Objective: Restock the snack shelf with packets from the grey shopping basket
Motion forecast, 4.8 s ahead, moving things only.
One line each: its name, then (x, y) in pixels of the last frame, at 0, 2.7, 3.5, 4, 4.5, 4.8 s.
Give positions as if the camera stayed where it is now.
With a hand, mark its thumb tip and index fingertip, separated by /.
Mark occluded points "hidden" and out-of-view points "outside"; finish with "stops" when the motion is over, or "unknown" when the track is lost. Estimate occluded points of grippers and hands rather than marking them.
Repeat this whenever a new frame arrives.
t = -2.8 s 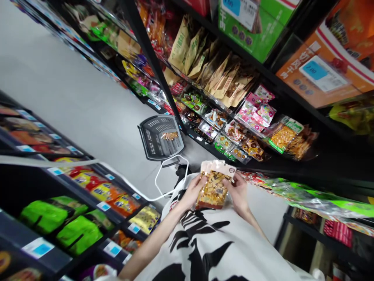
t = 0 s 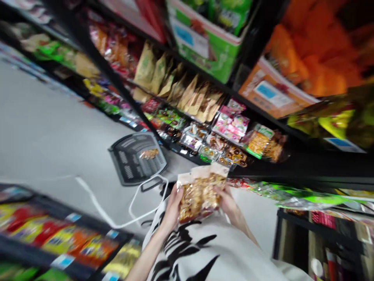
stack of clear nut snack packets: (202, 194) (266, 193) (280, 159) (276, 151) (276, 147) (275, 146)
left hand: (185, 188)/(185, 181) (273, 198)/(275, 189) (275, 140)/(276, 144) (273, 141)/(273, 143) (276, 146)/(274, 148) (274, 153)/(273, 160)

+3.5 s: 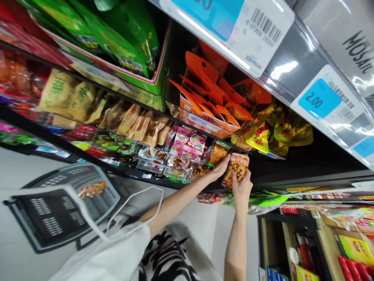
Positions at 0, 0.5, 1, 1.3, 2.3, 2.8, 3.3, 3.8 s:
stack of clear nut snack packets: (236, 171) (233, 162) (233, 158) (232, 157) (234, 158) (237, 161) (233, 161) (233, 161)
left hand: (228, 154)/(232, 156) (228, 155)/(231, 155) (231, 158)/(232, 160) (229, 167)/(230, 173) (216, 167)/(222, 159) (215, 170)/(220, 159) (191, 221)/(200, 212) (91, 253)/(102, 237)
right hand: (234, 171)/(243, 167) (233, 159)/(239, 156) (233, 154)/(236, 154) (231, 154)/(234, 154) (229, 152)/(230, 150) (223, 154)/(229, 148) (209, 180)/(211, 171) (98, 240)/(98, 234)

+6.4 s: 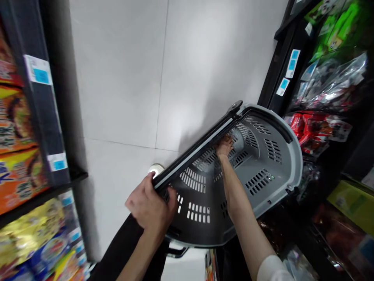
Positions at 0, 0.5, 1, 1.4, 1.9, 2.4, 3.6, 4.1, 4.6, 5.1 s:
clear nut packet with orange-white header: (223, 141) (211, 173) hidden hidden hidden hidden hidden hidden hidden hidden
clear nut packet with orange-white header: (226, 141) (215, 175) hidden hidden hidden hidden hidden hidden hidden hidden
left hand: (171, 186)/(151, 170) (171, 206)/(149, 187) unknown
right hand: (217, 145)/(225, 137) (217, 179)/(216, 174) unknown

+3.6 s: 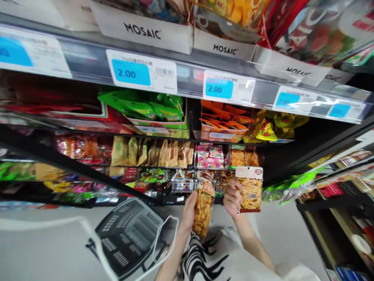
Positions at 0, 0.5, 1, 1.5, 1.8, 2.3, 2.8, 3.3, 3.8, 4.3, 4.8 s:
clear nut packet with orange-white header: (203, 208) (202, 190) (230, 194) (229, 193) (231, 196) (239, 193) (228, 191) (231, 189) (246, 184) (249, 157) (250, 156)
clear nut packet with orange-white header: (249, 190) (263, 196) (271, 198) (244, 199) (240, 196) (242, 191) (228, 189) (232, 189) (247, 184) (250, 158) (251, 158)
left hand: (195, 190)/(197, 194) (216, 184)/(213, 190) (224, 182)/(223, 190) (228, 185)/(228, 188) (232, 188)/(231, 187) (245, 207)/(240, 185) (222, 195)/(232, 190) (248, 207)/(232, 179) (250, 190)/(248, 179) (249, 157)/(249, 150) (255, 154)/(250, 155)
right hand: (238, 186)/(240, 189) (255, 191)/(257, 197) (263, 191)/(261, 196) (257, 186)/(256, 193) (250, 186)/(251, 192) (249, 188)/(257, 185) (250, 205)/(246, 200) (235, 212)/(236, 191) (250, 192)/(247, 196) (251, 200)/(247, 197) (247, 206)/(243, 207)

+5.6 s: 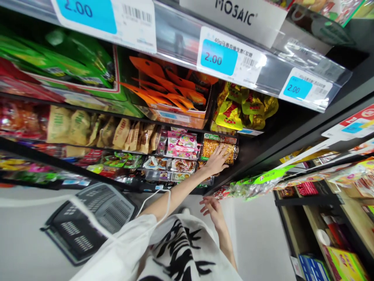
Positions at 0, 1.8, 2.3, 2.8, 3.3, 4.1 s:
left hand: (228, 166)/(231, 154) (225, 143)/(229, 141) (204, 202)/(211, 195) (178, 218)/(185, 213) (221, 184)/(227, 175) (224, 168)/(227, 161)
right hand: (205, 200)/(203, 199) (211, 198)/(209, 197) (202, 200)/(200, 197) (189, 185)/(188, 185) (228, 148)/(231, 142) (229, 147)/(229, 144)

